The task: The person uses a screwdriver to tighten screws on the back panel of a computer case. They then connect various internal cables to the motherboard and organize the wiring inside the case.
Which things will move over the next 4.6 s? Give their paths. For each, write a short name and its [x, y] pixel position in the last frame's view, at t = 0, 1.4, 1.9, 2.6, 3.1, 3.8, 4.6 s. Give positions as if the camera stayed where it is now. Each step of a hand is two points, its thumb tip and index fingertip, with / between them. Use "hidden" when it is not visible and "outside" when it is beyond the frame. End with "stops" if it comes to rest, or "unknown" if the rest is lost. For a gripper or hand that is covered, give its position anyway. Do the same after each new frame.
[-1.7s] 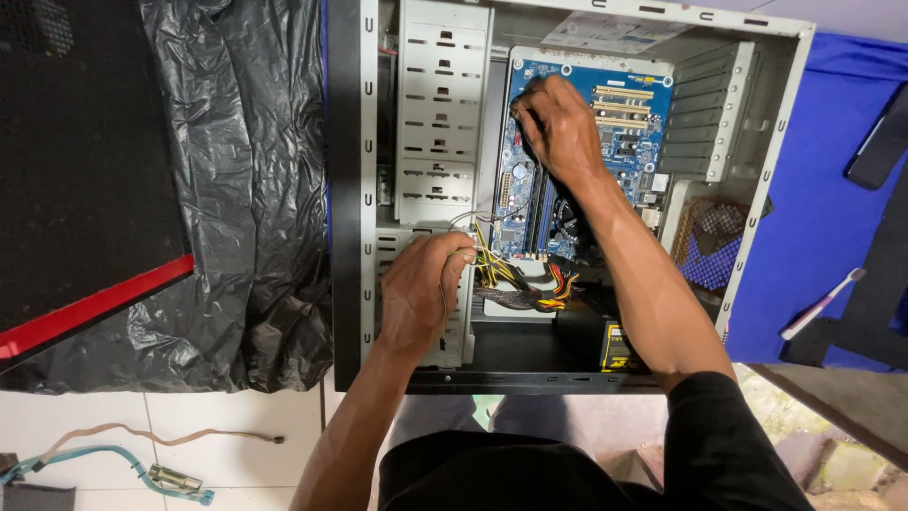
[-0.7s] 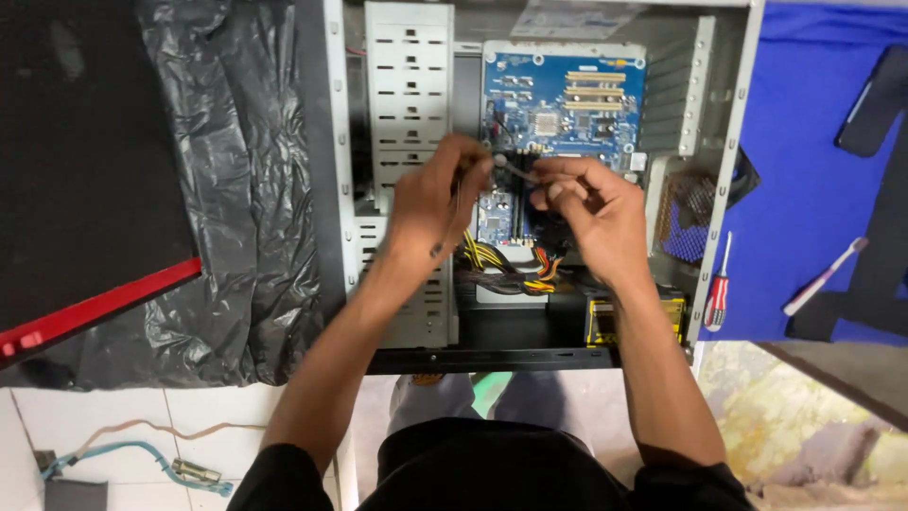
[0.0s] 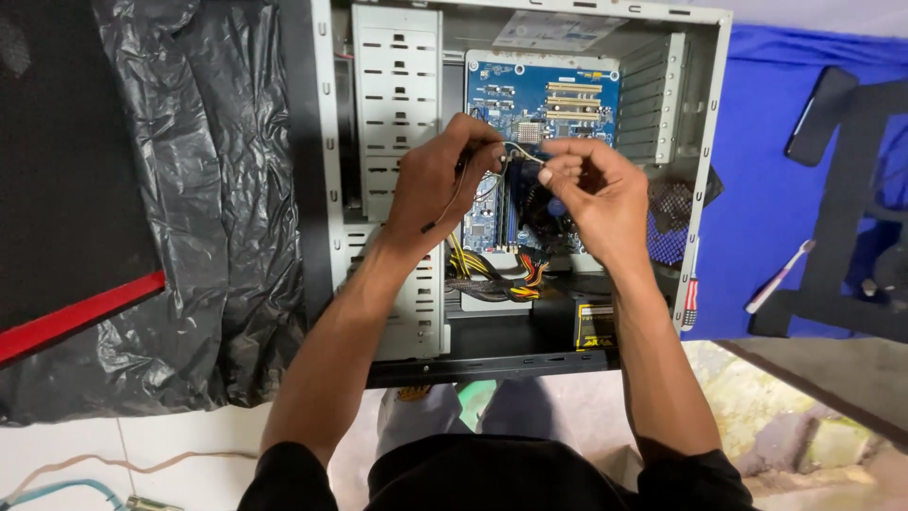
bunch of thin front-panel connector wires: [508, 153] [505, 167] [497, 172] stops
left hand: [497, 143]/[499, 142] [502, 203]/[509, 201] [503, 222]/[509, 223] [491, 222]/[504, 220] stops
right hand: [539, 171]/[548, 144] [492, 147]/[492, 146] [474, 112]/[476, 106] [480, 116]/[475, 119] [487, 117]/[487, 117] [479, 111]/[479, 113] [491, 103]/[478, 109]

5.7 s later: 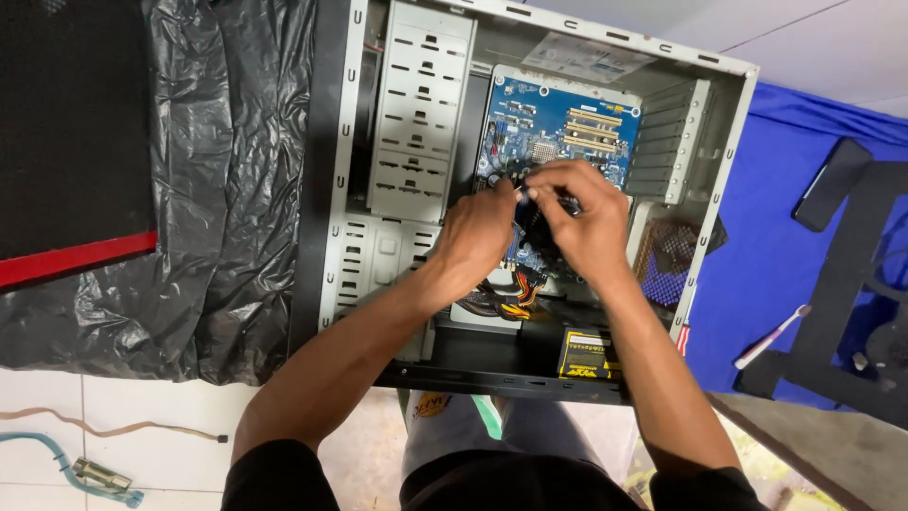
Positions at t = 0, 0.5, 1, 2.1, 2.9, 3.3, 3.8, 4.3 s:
bunch of thin front-panel connector wires: [516, 190] [519, 166] [503, 169] [500, 163] [505, 197] [518, 196] [496, 162] [496, 152]
left hand: [516, 204]/[505, 198] [517, 193]/[510, 151] [528, 224]/[524, 186] [507, 215]/[514, 184] [504, 203]/[501, 198] [497, 200]/[510, 186] [461, 212]/[498, 179] [397, 122]/[395, 86]
right hand: [526, 187]/[526, 180] [538, 159]/[539, 155] [500, 130]/[504, 125] [501, 130]/[499, 127] [517, 248]/[519, 239] [530, 233]/[530, 221] [511, 166]/[504, 166] [515, 134]/[517, 130]

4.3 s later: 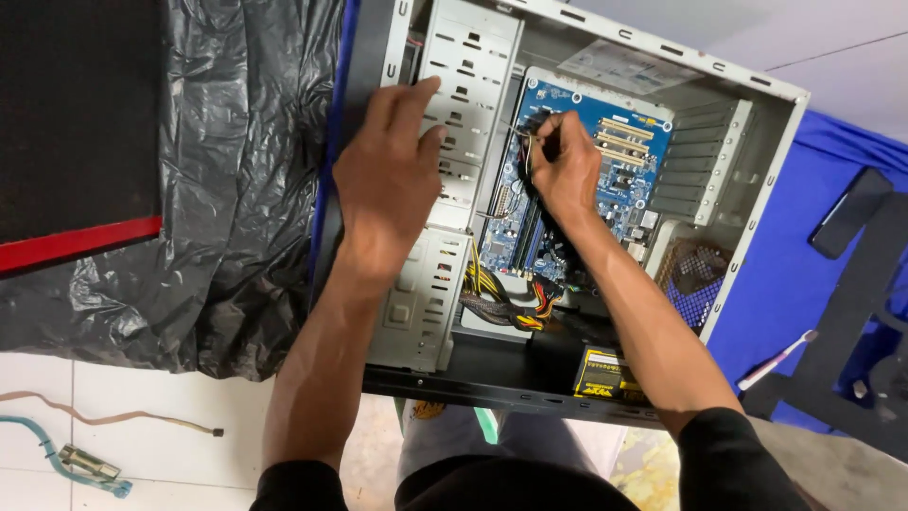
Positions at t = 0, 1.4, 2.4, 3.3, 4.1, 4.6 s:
bunch of thin front-panel connector wires: [524, 159] [514, 155] [516, 151] [501, 171] [518, 149] [474, 135]
red-handled screwdriver: [690, 362] [690, 362] [690, 362] [690, 362] [690, 362] [714, 362]
left hand: [435, 125]/[437, 87] [444, 134]/[443, 89] [442, 114]/[453, 106] [508, 245]/[530, 229] [491, 174]/[492, 166] [449, 186]/[438, 155]
right hand: [544, 141]/[548, 138] [541, 138]/[524, 128] [533, 140]/[524, 125] [688, 440]/[693, 428] [773, 400]/[775, 391] [783, 394]/[783, 385]

